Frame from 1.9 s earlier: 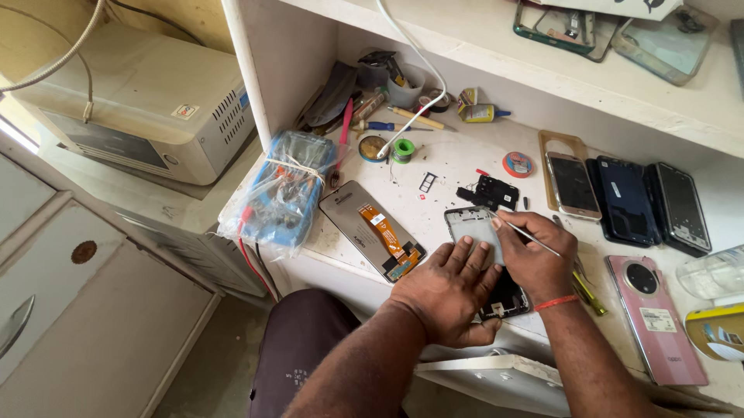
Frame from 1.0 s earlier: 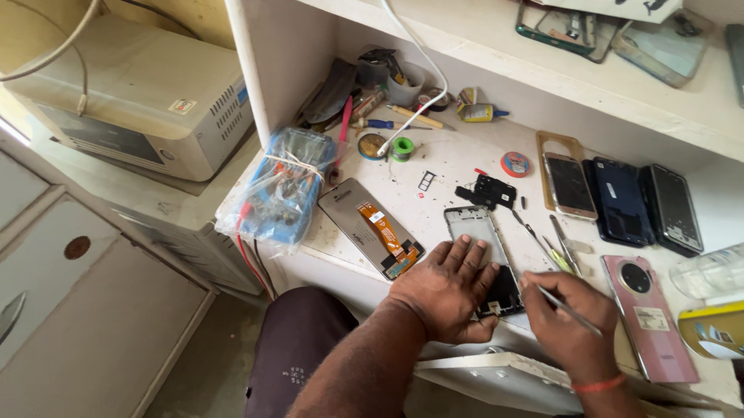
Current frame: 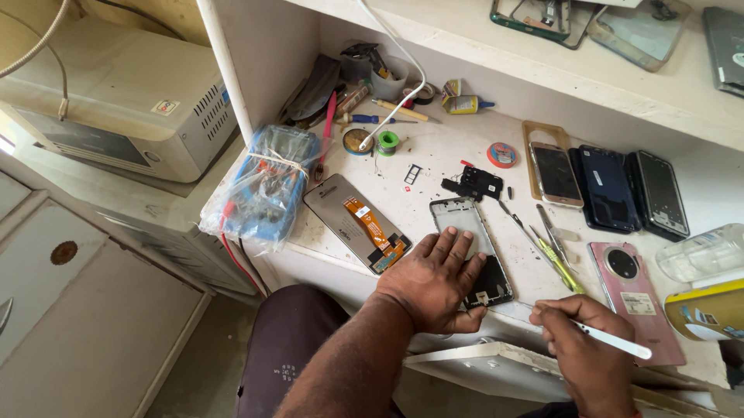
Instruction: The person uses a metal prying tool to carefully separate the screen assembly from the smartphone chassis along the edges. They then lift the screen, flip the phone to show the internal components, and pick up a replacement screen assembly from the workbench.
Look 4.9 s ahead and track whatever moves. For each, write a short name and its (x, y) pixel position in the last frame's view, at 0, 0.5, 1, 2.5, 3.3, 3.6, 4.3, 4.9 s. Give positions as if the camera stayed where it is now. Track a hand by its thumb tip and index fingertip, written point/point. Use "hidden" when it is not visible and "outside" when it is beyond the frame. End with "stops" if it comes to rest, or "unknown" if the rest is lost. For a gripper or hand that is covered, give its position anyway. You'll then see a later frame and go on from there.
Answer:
thin metal prying tool: (587, 330) (583, 339) (554, 339) (549, 341) (545, 345) stops
right hand: (546, 313)/(538, 308) (553, 306)/(549, 292) (525, 316)/(533, 300) (526, 322)/(533, 308) (523, 323)/(531, 312) stops

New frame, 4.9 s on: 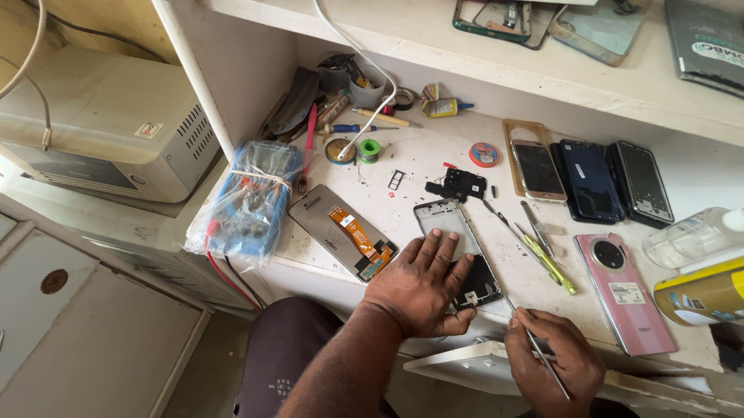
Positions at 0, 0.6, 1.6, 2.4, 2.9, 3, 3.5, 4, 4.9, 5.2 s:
thin metal prying tool: (536, 345) (526, 330) (504, 274) (489, 241) (499, 253) (495, 240) (485, 224) (446, 229) (491, 211) (454, 217)
left hand: (473, 314)/(465, 253) (471, 313)/(464, 253) (473, 313)/(466, 252) (473, 313)/(463, 252) (469, 314)/(465, 254) (471, 313)/(465, 253) (471, 312)/(463, 254) (471, 314)/(457, 274) (474, 311)/(467, 251) (474, 314)/(462, 262)
right hand: (514, 322)/(523, 311) (508, 301)/(515, 293) (487, 256)/(492, 248) (472, 230)/(475, 221) (482, 242)/(484, 234) (476, 231)/(479, 221) (465, 219)/(468, 210) (443, 218)/(444, 211) (466, 203)/(469, 200) (445, 212)/(449, 206)

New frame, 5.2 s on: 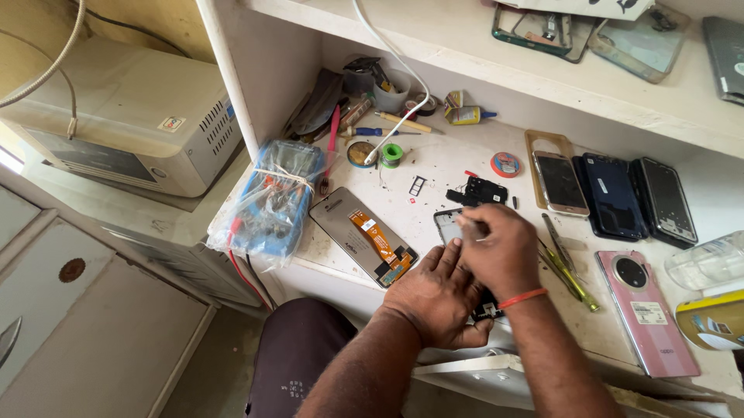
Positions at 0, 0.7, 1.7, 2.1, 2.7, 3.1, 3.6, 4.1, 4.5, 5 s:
thin metal prying tool: (472, 226) (525, 238) (487, 240) (484, 238) (484, 234) (484, 233) (496, 231) (508, 238) stops
right hand: (462, 220)/(467, 214) (510, 215)/(499, 202) (468, 239)/(469, 227) (466, 240)/(466, 226) (464, 236)/(462, 225) (465, 235)/(463, 224) (477, 226)/(478, 222) (492, 229)/(492, 225) (492, 228)/(494, 226) (484, 228)/(488, 221)

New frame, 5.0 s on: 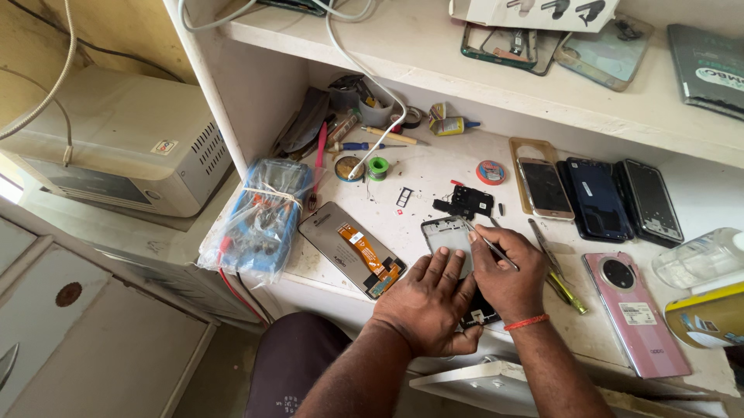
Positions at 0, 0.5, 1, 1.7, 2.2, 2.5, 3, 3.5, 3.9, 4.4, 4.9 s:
thin metal prying tool: (493, 247) (495, 249) (492, 246) (483, 250) (487, 251) (487, 249) (487, 249) (483, 252) (449, 257) (468, 258) (464, 253)
left hand: (477, 328)/(468, 271) (479, 328)/(468, 270) (479, 328)/(469, 269) (476, 329)/(467, 269) (476, 329)/(469, 268) (477, 329)/(468, 269) (479, 328)/(469, 267) (477, 329)/(469, 268) (474, 334)/(450, 298) (476, 333)/(459, 291) (478, 333)/(460, 287)
right hand: (474, 235)/(477, 228) (479, 238)/(483, 236) (474, 237)/(479, 230) (465, 240)/(471, 233) (466, 237)/(471, 232) (469, 237)/(474, 233) (468, 238)/(474, 233) (465, 240)/(468, 233) (433, 248)/(436, 240) (443, 245)/(445, 239) (444, 243)/(446, 236)

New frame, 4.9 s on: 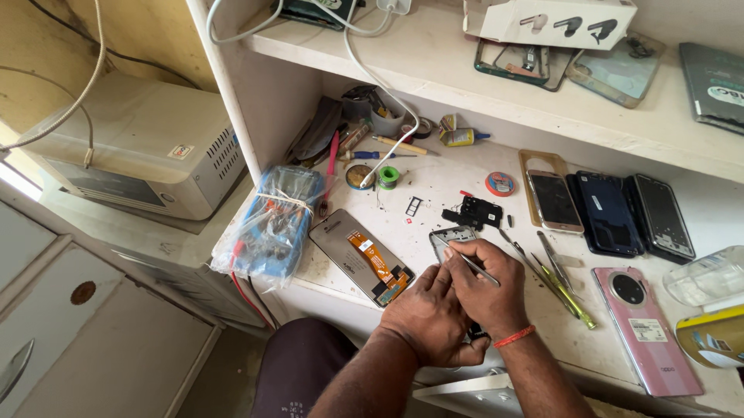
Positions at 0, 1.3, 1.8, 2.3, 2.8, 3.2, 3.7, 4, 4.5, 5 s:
thin metal prying tool: (472, 264) (478, 260) (510, 246) (544, 289) (546, 314) (518, 240) (563, 322) (576, 363) (598, 388) (564, 374)
left hand: (484, 345)/(467, 298) (482, 342)/(470, 296) (487, 339)/(478, 281) stops
right hand: (451, 253)/(454, 246) (454, 252)/(454, 247) (487, 234)/(490, 234) (516, 277)/(519, 275) (519, 300)/(524, 293) (493, 237)/(496, 234) (533, 309)/(532, 303) (545, 342)/(549, 339) (566, 358)/(568, 354) (533, 352)/(540, 341)

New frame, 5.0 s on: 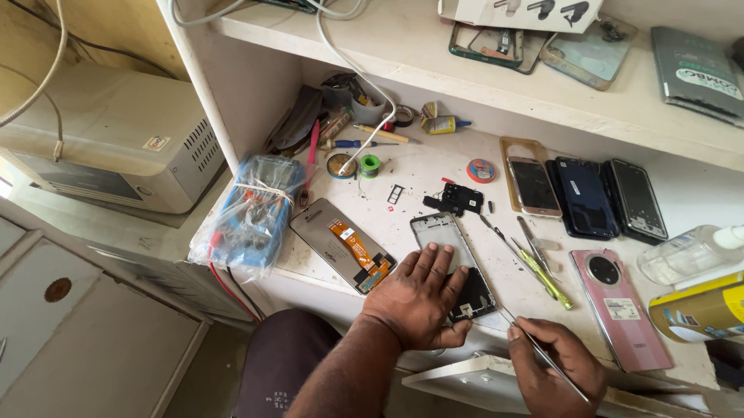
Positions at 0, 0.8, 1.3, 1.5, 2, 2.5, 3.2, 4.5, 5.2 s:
thin metal prying tool: (544, 354) (536, 358) (537, 358) (535, 358) (534, 359) (533, 360) (525, 344) (513, 315) (489, 251)
right hand: (514, 334)/(522, 323) (512, 331)/(520, 322) (511, 331)/(519, 325) (510, 331)/(519, 324) (509, 331)/(519, 323) (508, 331)/(518, 325) (502, 317)/(511, 309) (492, 291)/(499, 285) (468, 238)/(472, 234)

